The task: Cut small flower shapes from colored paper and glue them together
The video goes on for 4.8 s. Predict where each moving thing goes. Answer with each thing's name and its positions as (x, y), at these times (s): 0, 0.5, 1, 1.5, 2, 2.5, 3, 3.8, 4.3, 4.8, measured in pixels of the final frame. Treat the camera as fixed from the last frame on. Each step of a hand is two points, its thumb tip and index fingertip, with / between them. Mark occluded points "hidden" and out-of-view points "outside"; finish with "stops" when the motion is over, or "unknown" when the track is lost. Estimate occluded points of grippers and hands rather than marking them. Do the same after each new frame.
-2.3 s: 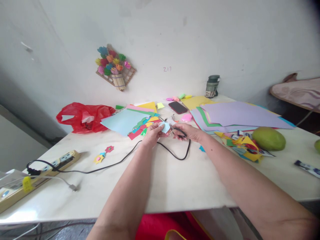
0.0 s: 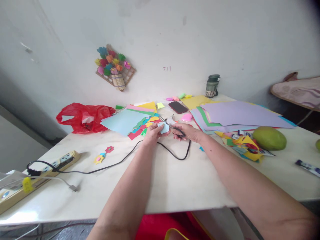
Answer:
black-handled scissors: (174, 127) (173, 128) (173, 127) (173, 127) (176, 121) (176, 120) (176, 120) (174, 127) stops
small light blue paper piece: (165, 127) (165, 128) (164, 128) (164, 127) (168, 131) (168, 127) (164, 123) (160, 122) stops
left hand: (165, 125)/(166, 126) (166, 126)/(166, 127) (166, 126)/(166, 128) (167, 128)/(165, 128) (172, 133)/(168, 132) (172, 130)/(167, 130) (167, 125)/(167, 125) (164, 124)/(163, 124) stops
right hand: (172, 131)/(173, 133) (170, 132)/(172, 134) (169, 132)/(172, 134) (171, 132)/(172, 133) (173, 130)/(173, 122) (174, 128)/(173, 121) (172, 127)/(174, 122) (172, 131)/(176, 134) stops

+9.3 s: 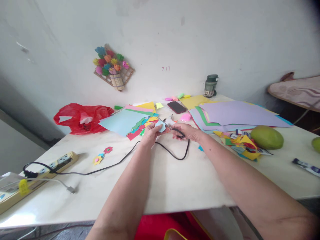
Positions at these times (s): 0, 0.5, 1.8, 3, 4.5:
right hand: (173, 133)/(175, 134) (174, 132)/(175, 134) (174, 134)/(174, 133) (170, 133)/(172, 129) (171, 131)/(172, 128)

